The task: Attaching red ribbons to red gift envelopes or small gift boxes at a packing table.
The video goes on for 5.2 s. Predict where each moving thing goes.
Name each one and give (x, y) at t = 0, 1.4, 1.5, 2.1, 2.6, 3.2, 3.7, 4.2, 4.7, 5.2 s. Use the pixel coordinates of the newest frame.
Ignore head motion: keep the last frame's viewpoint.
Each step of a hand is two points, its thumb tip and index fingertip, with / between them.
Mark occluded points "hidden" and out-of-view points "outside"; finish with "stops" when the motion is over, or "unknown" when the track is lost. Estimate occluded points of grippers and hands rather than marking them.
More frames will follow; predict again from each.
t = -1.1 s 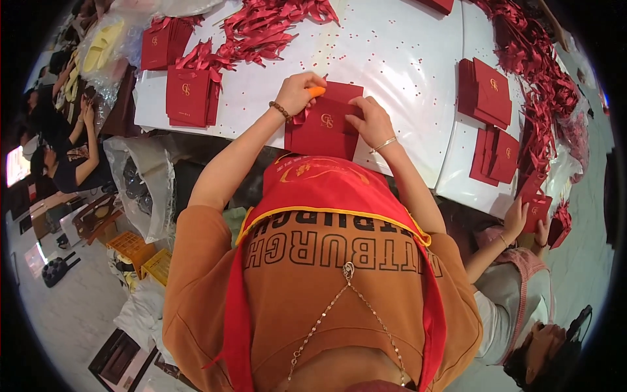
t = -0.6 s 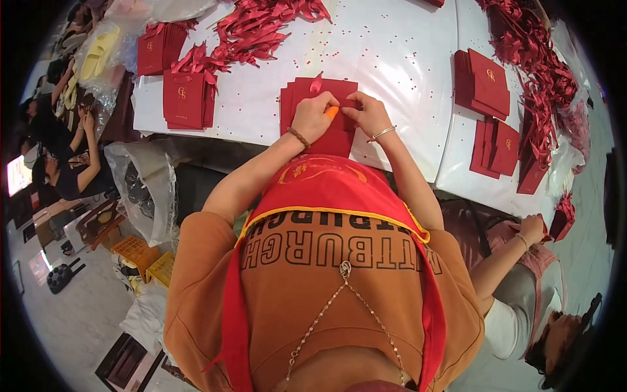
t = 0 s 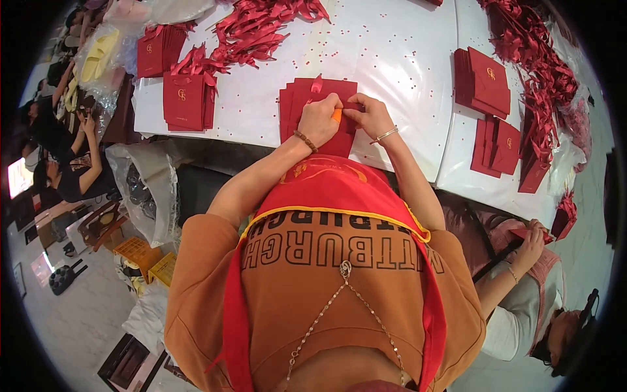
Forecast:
red paper gift bag with gold logo: (326, 124) (317, 130) (317, 130) (314, 130) (314, 131) (316, 129) (326, 116) (321, 116) stops
orange threading tool: (336, 116) (336, 100) (335, 100) (326, 79) (330, 74) (323, 54) (331, 93) (277, 66) (264, 74) (273, 79)
red satin ribbon: (315, 90) (314, 125) (313, 125) (322, 115) (322, 112) (330, 94) (363, 73) (347, 79) (347, 71) (339, 72)
left hand: (338, 109)/(339, 104) (334, 104)/(331, 105) (334, 103)/(331, 105) (327, 82)/(325, 88) (335, 71)/(328, 81) (332, 58)/(339, 56) (338, 89)/(346, 73) (279, 64)/(279, 56) (262, 70)/(268, 62) (277, 72)/(276, 69)
right hand: (346, 112)/(348, 106) (341, 117)/(339, 109) (341, 118)/(339, 109) (335, 123)/(335, 117) (337, 121)/(338, 115) (342, 119)/(343, 113) (360, 101)/(360, 89) (345, 101)/(345, 96) (323, 98)/(325, 85) (318, 99)/(322, 87)

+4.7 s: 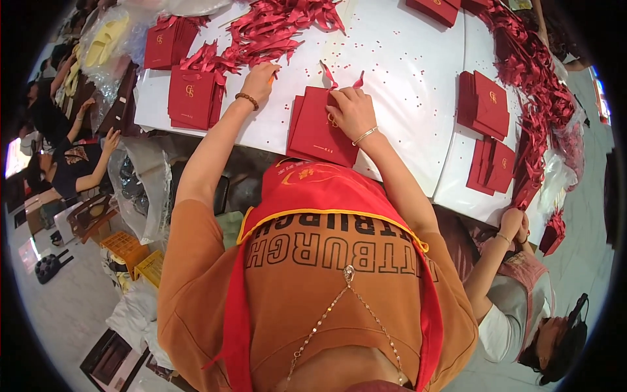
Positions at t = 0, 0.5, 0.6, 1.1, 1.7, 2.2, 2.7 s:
orange threading tool: (272, 78) (283, 84) (296, 89) (312, 108) (311, 108) (320, 112) (317, 107)
red satin ribbon: (357, 83) (348, 84) (349, 84) (349, 85) (348, 86) (348, 91) (347, 96)
red satin ribbon: hidden (259, 60) (264, 66) (288, 78) (287, 82) (285, 93) (307, 123)
left hand: (271, 74)/(277, 67) (287, 78)/(286, 75) (302, 87)/(301, 84) (315, 104)/(317, 100) (315, 103)/(315, 100) (319, 109)/(323, 100) (319, 103)/(311, 103)
right hand: (331, 108)/(334, 95) (326, 109)/(331, 97) (328, 109)/(333, 97) (327, 110)/(330, 96) (327, 110)/(328, 96) (328, 118)/(326, 103) (328, 124)/(331, 115)

